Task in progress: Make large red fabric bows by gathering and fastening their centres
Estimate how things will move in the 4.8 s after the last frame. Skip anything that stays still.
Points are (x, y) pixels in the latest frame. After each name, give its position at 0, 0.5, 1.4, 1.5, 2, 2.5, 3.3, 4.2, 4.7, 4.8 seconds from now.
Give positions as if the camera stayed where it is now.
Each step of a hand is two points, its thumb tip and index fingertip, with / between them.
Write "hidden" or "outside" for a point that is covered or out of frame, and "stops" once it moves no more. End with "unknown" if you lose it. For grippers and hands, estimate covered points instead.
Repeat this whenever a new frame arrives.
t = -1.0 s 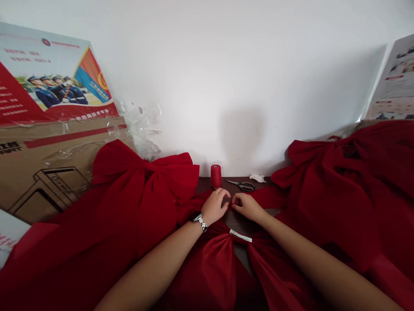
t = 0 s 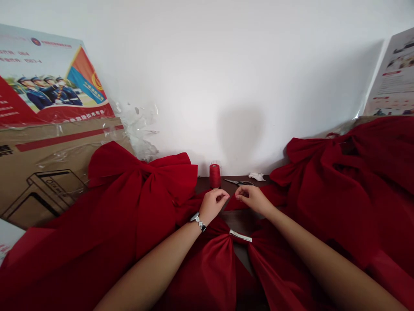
thin red thread: (233, 195) (234, 188) (231, 193) (233, 191) (230, 194) (229, 193) (225, 189) (226, 193) stops
left hand: (228, 196)/(230, 199) (226, 192)/(227, 194) (228, 193)/(229, 195) (227, 192)/(230, 193) (230, 199)/(232, 198) (228, 197)/(230, 196) (225, 193)/(227, 191) (227, 194)/(225, 197) stops
right hand: (237, 196)/(236, 197) (241, 184)/(241, 185) (236, 191)/(235, 193) (237, 190)/(236, 193) (231, 196)/(231, 198) (230, 194)/(231, 197) (224, 189)/(226, 191) (228, 192)/(227, 195) (226, 194)/(224, 196) (226, 194)/(224, 196)

